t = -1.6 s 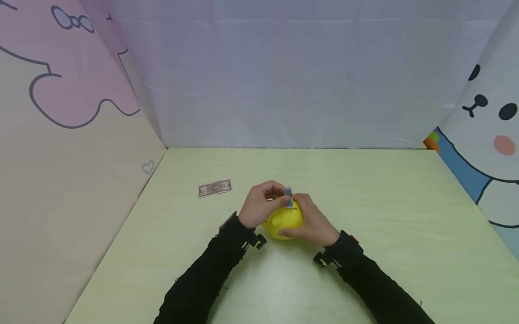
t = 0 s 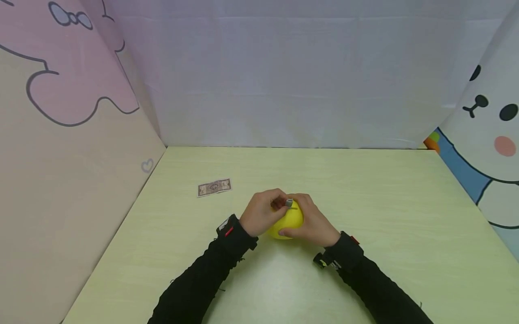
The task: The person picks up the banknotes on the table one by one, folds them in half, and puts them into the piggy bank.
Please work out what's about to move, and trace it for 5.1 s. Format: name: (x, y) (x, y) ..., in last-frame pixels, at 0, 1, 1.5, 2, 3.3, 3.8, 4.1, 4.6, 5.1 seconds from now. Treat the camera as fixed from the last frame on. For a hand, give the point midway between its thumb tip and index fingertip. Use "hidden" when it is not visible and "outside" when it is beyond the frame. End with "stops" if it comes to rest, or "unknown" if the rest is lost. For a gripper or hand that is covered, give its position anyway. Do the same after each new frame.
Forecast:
left hand: (289, 207) (289, 202) (289, 205) (288, 208) (290, 210) (289, 210) (288, 210) (277, 190) (247, 169)

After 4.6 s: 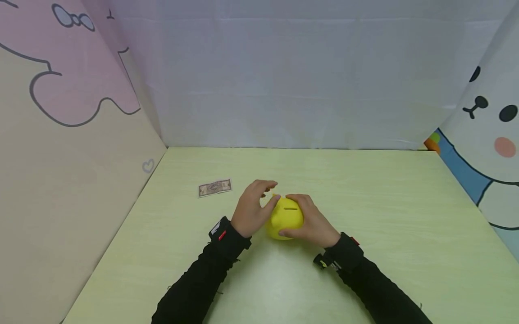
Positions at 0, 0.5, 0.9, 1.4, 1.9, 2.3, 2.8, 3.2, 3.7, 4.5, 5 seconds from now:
left hand: (277, 191) (247, 170) (230, 168) (216, 171) (210, 174) (206, 178) (204, 182) (204, 184) stops

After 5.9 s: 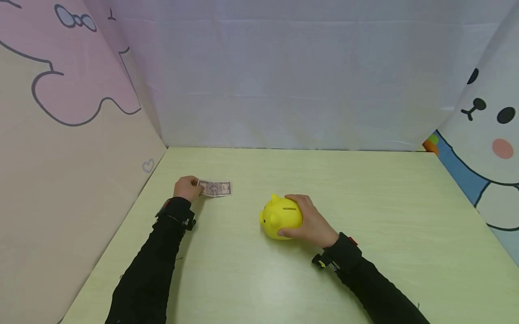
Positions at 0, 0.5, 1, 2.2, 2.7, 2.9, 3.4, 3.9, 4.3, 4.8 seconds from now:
pinkish-brown banknote: (215, 188) (219, 183) (230, 177) (280, 185) (283, 185) (284, 184) (283, 185) (285, 185) (289, 186) (291, 187)
left hand: (200, 187) (206, 180) (217, 177) (263, 183) (267, 182) (267, 183) (265, 183) (266, 183) (268, 180) (275, 185)
right hand: (281, 215) (281, 215) (282, 212) (297, 177) (300, 186) (300, 189) stops

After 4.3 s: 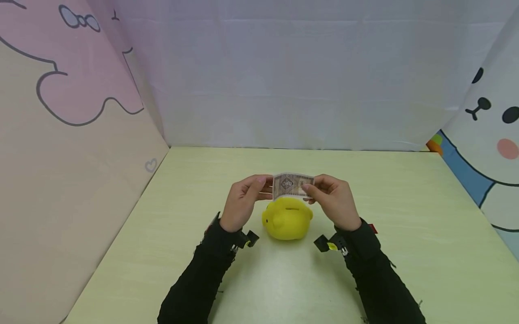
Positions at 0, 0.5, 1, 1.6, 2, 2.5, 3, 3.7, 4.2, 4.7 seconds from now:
left hand: (270, 180) (278, 185) (284, 190) (285, 192) (283, 192) (282, 192) (280, 191) (279, 190) (280, 188) (275, 184)

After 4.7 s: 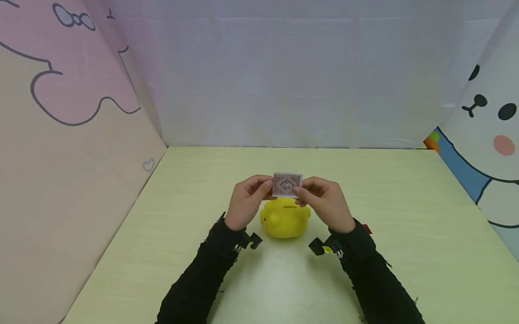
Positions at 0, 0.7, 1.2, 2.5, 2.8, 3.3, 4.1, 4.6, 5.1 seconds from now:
left hand: (273, 183) (275, 184) (277, 186) (284, 191) stops

